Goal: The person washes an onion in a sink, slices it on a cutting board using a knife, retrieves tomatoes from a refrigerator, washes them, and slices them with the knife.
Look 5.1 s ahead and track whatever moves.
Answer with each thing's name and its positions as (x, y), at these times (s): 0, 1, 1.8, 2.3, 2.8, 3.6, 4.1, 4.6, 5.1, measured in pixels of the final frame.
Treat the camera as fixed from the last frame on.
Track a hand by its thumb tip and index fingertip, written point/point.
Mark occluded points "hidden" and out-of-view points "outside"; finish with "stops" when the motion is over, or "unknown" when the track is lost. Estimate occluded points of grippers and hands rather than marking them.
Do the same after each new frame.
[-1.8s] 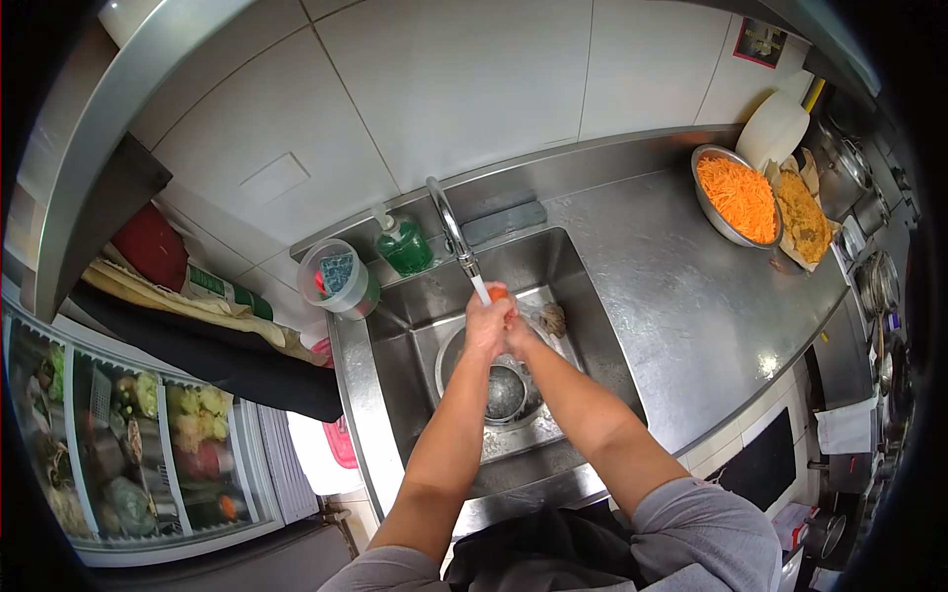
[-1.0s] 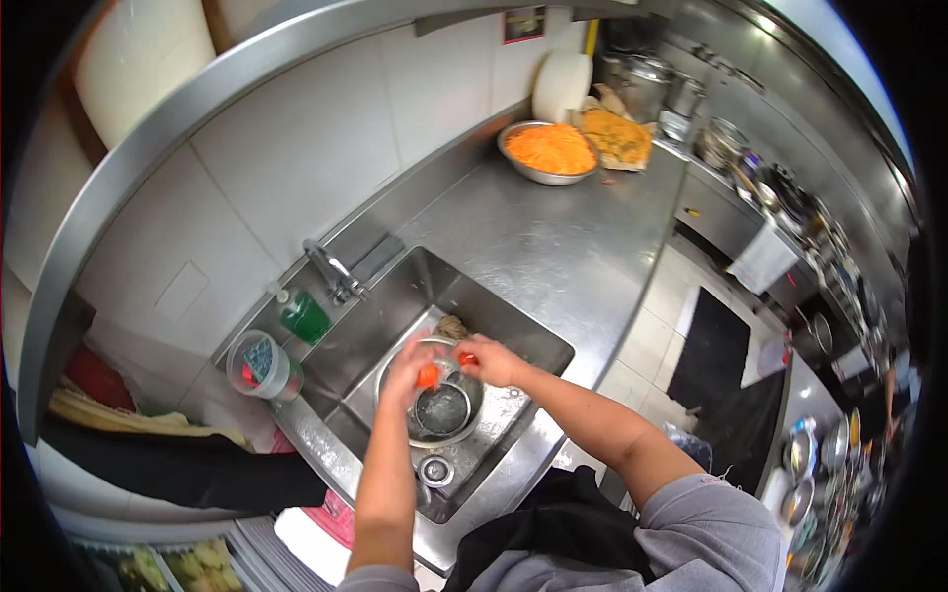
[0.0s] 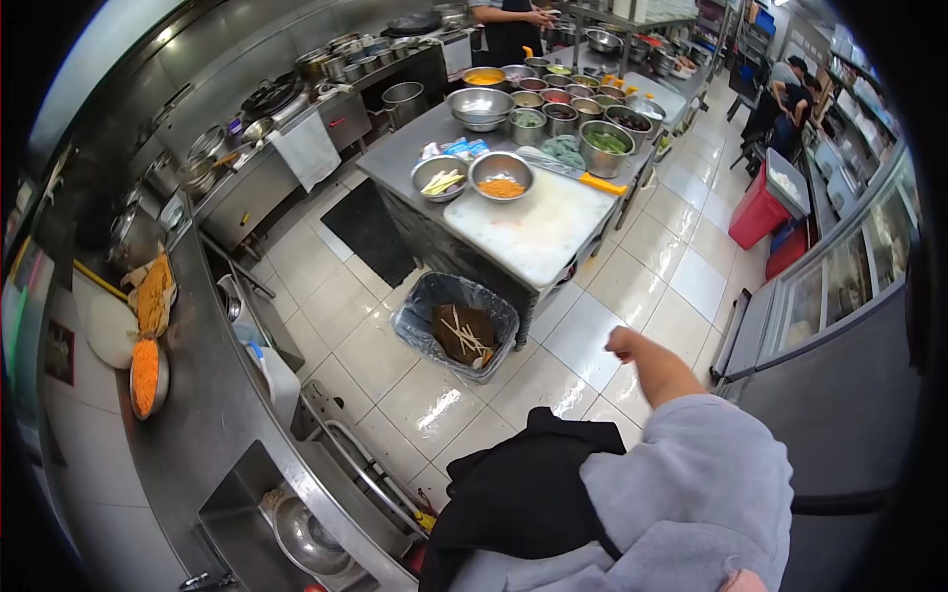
red tomato: hidden (555, 205) (586, 190) stops
red tomato: (339, 486) (536, 218) (552, 212) stops
long knife with yellow handle: (578, 176) (578, 176) (600, 180) (633, 191) (604, 196) (627, 196) (604, 199) (630, 184) (619, 195)
left hand: (308, 577)/(300, 577) (544, 217)/(533, 202) (598, 190)/(586, 181) (596, 196)/(587, 185) (596, 198)/(587, 188) (596, 202)/(587, 191) (595, 204)/(587, 193) (600, 196)/(589, 178) (595, 195)/(588, 185)
right hand: (615, 344)/(625, 349) (557, 213)/(554, 195) (628, 192)/(623, 185) (675, 208)/(670, 201) (643, 209)/(637, 206) (671, 210)/(664, 205) (646, 213)/(639, 210) (664, 201)/(663, 197) (659, 211)/(653, 206)

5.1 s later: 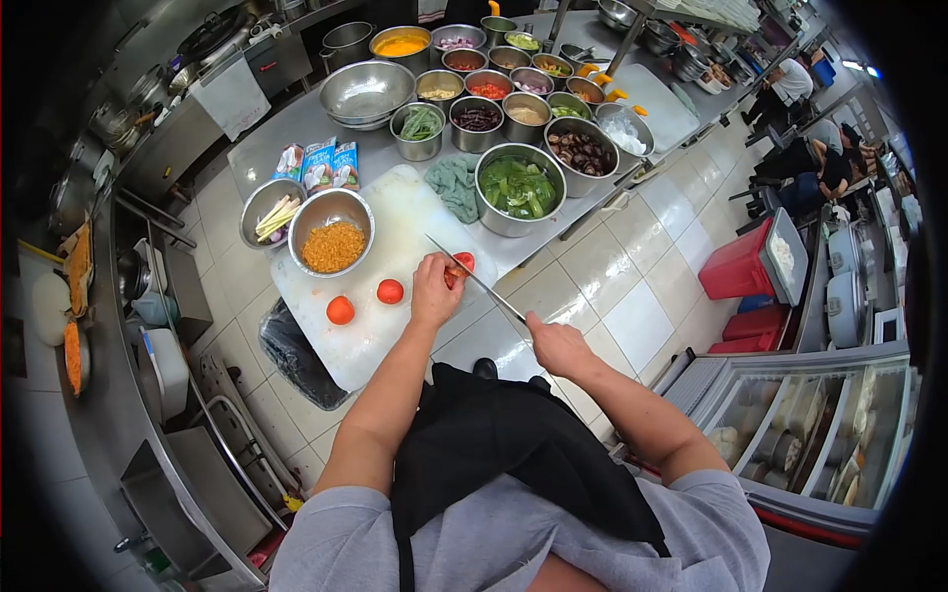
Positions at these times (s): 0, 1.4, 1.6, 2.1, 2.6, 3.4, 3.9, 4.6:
red tomato: (459, 268) (341, 197) (267, 186) (273, 227) stops
red tomato: (390, 292) (390, 292) (390, 292) (407, 283) (439, 264) (438, 267) (440, 264) (449, 261)
long knife with yellow handle: (492, 293) (422, 274) (395, 259) (488, 294) (486, 295) (454, 275) (465, 296) (466, 291)
left hand: (460, 279)/(451, 264) (343, 184)/(332, 174) (273, 185)/(262, 180) (413, 292)/(399, 266) (443, 274)/(430, 254) (438, 280)/(428, 261) (430, 281)/(425, 266) (440, 286)/(431, 278)
right hand: (544, 339)/(538, 327) (444, 303)/(438, 300) (415, 282)/(408, 280) (516, 331)/(519, 328) (532, 339)/(538, 331) (503, 320)/(498, 307) (519, 346)/(514, 333) (512, 336)/(508, 324)

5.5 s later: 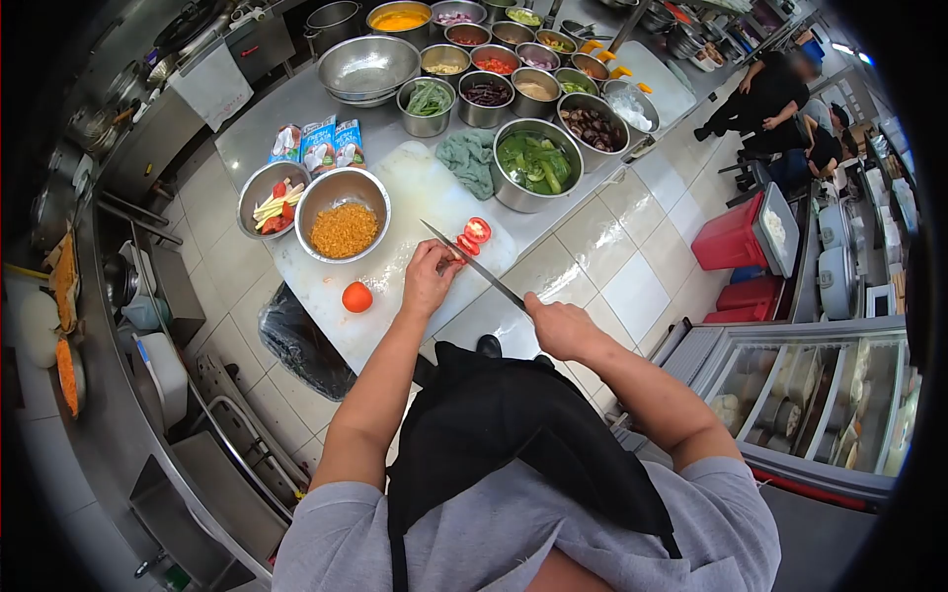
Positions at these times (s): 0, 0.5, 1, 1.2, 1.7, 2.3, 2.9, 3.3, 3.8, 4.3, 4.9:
red tomato: (468, 241) (476, 234) (433, 247) (451, 263) (452, 260) (451, 261) (447, 267) (466, 235) (447, 214) (271, 201) (271, 201)
red tomato: (357, 297) (357, 297) (357, 297) (357, 297) (357, 297) (357, 297) (357, 297) (357, 297) (357, 297) (357, 297) (435, 263)
long knife with yellow handle: (492, 278) (530, 263) (508, 288) (498, 287) (486, 295) (485, 299) (514, 295) (529, 301) (494, 289) (471, 246) (495, 245)
left hand: (459, 267)/(451, 258) (481, 249)/(463, 226) (441, 257)/(425, 239) (451, 283)/(434, 267) (452, 287)/(436, 275) (446, 293)/(433, 282) (450, 292)/(432, 266) (481, 248)/(475, 228) (451, 209)/(438, 197) (248, 186)/(244, 188) (439, 273)/(428, 249)
right hand: (547, 328)/(538, 309) (554, 308)/(560, 297) (554, 328)/(555, 315) (555, 334)/(549, 320) (552, 337)/(540, 321) (559, 344)/(545, 326) (554, 331)/(553, 324) (546, 332)/(540, 328) (504, 314)/(494, 305) (492, 285)/(483, 273) (521, 292)/(526, 283)

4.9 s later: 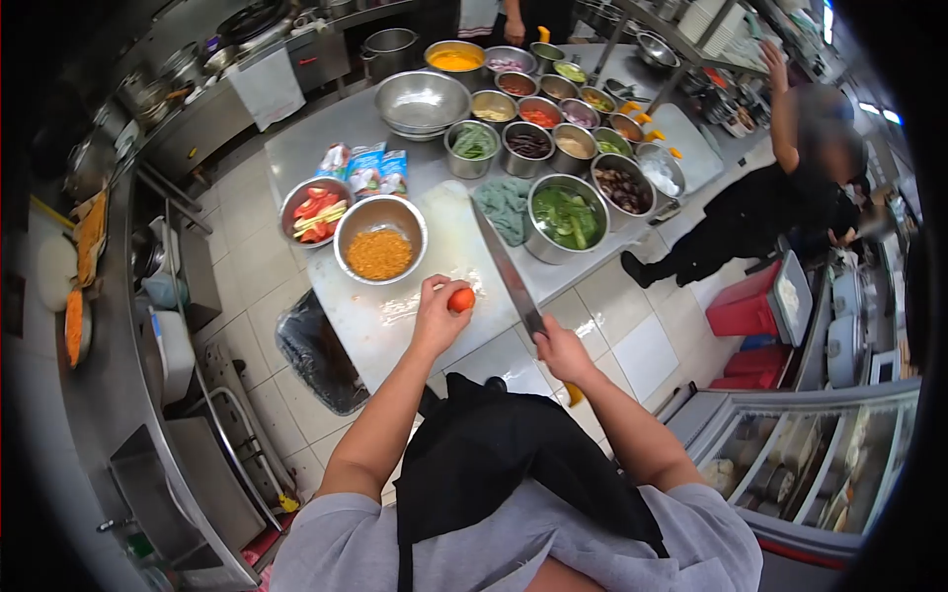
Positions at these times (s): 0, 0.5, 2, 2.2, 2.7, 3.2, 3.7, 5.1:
red tomato: (461, 299) (490, 287) (488, 300) (486, 301) (488, 301) (488, 299) (488, 299) (503, 280)
long knife with yellow handle: (518, 290) (502, 265) (474, 260) (475, 275) (468, 264) (478, 286) (470, 269) (533, 280)
left hand: (464, 309)/(456, 285) (494, 304)/(484, 280) (488, 319)/(480, 293) (487, 319)/(479, 294) (487, 323)/(476, 300) (484, 323)/(471, 302) (484, 324)/(471, 302) (504, 294)/(483, 252)
right hand: (537, 337)/(542, 328) (522, 310)/(530, 303) (508, 317)/(511, 305) (517, 333)/(517, 321) (507, 322)/(510, 308) (513, 334)/(516, 323) (499, 321)/(506, 309) (547, 315)/(553, 308)

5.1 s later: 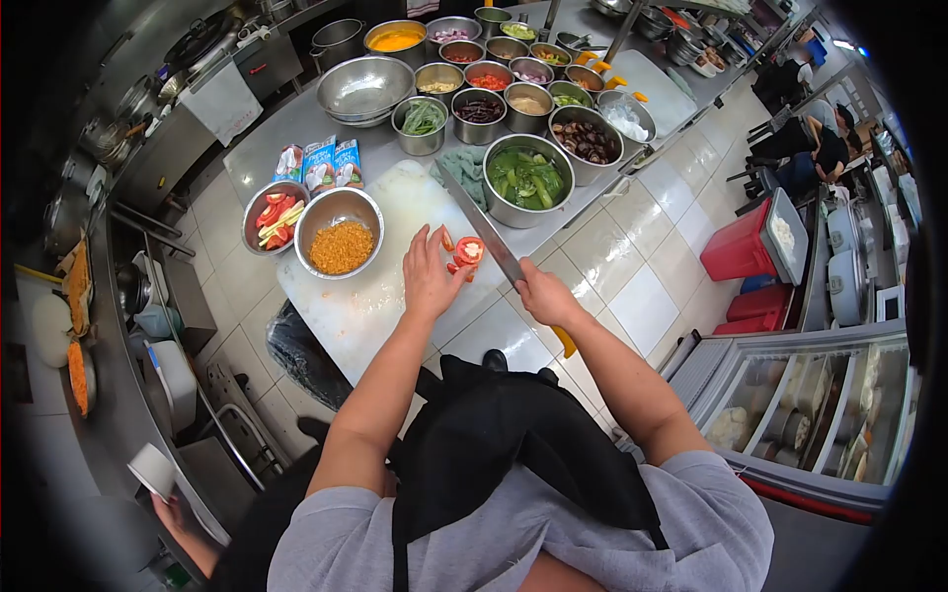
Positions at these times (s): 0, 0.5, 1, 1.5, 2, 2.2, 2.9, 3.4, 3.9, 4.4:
long knife with yellow handle: (498, 249) (509, 255) (484, 243) (471, 236) (459, 228) (459, 229) (469, 250) (464, 245) (446, 232) (502, 233)
left hand: (469, 267)/(440, 228) (477, 273)/(453, 251) (469, 262)/(474, 239) (473, 274)/(464, 253) (475, 268)/(471, 257) (472, 268)/(469, 259) (470, 272)/(467, 264) (474, 269)/(470, 261) (472, 272)/(468, 265) (480, 267)/(480, 248)
right hand: (518, 283)/(523, 274) (530, 287)/(535, 278) (519, 285)/(521, 275) (507, 281)/(511, 271) (505, 278)/(503, 263) (509, 282)/(504, 265) (515, 297)/(511, 282) (515, 291)/(508, 275) (498, 285)/(492, 262) (524, 272)/(530, 262)

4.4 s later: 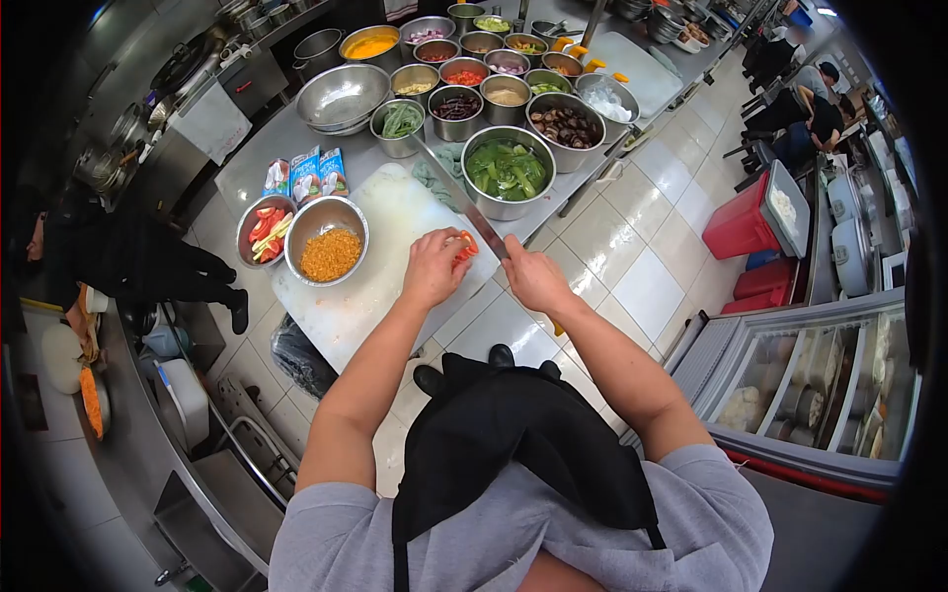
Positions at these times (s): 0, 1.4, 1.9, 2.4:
red tomato: (465, 247) (446, 253) (372, 204) (258, 233)
long knife with yellow handle: (481, 226) (474, 310) (422, 269) (387, 215)
left hand: (464, 263)/(462, 244) (452, 255)/(444, 241) (372, 201)/(362, 192) (224, 228)/(220, 225)
right hand: (507, 264)/(513, 253) (484, 331)/(476, 326) (426, 288)/(424, 278) (408, 249)/(402, 222)

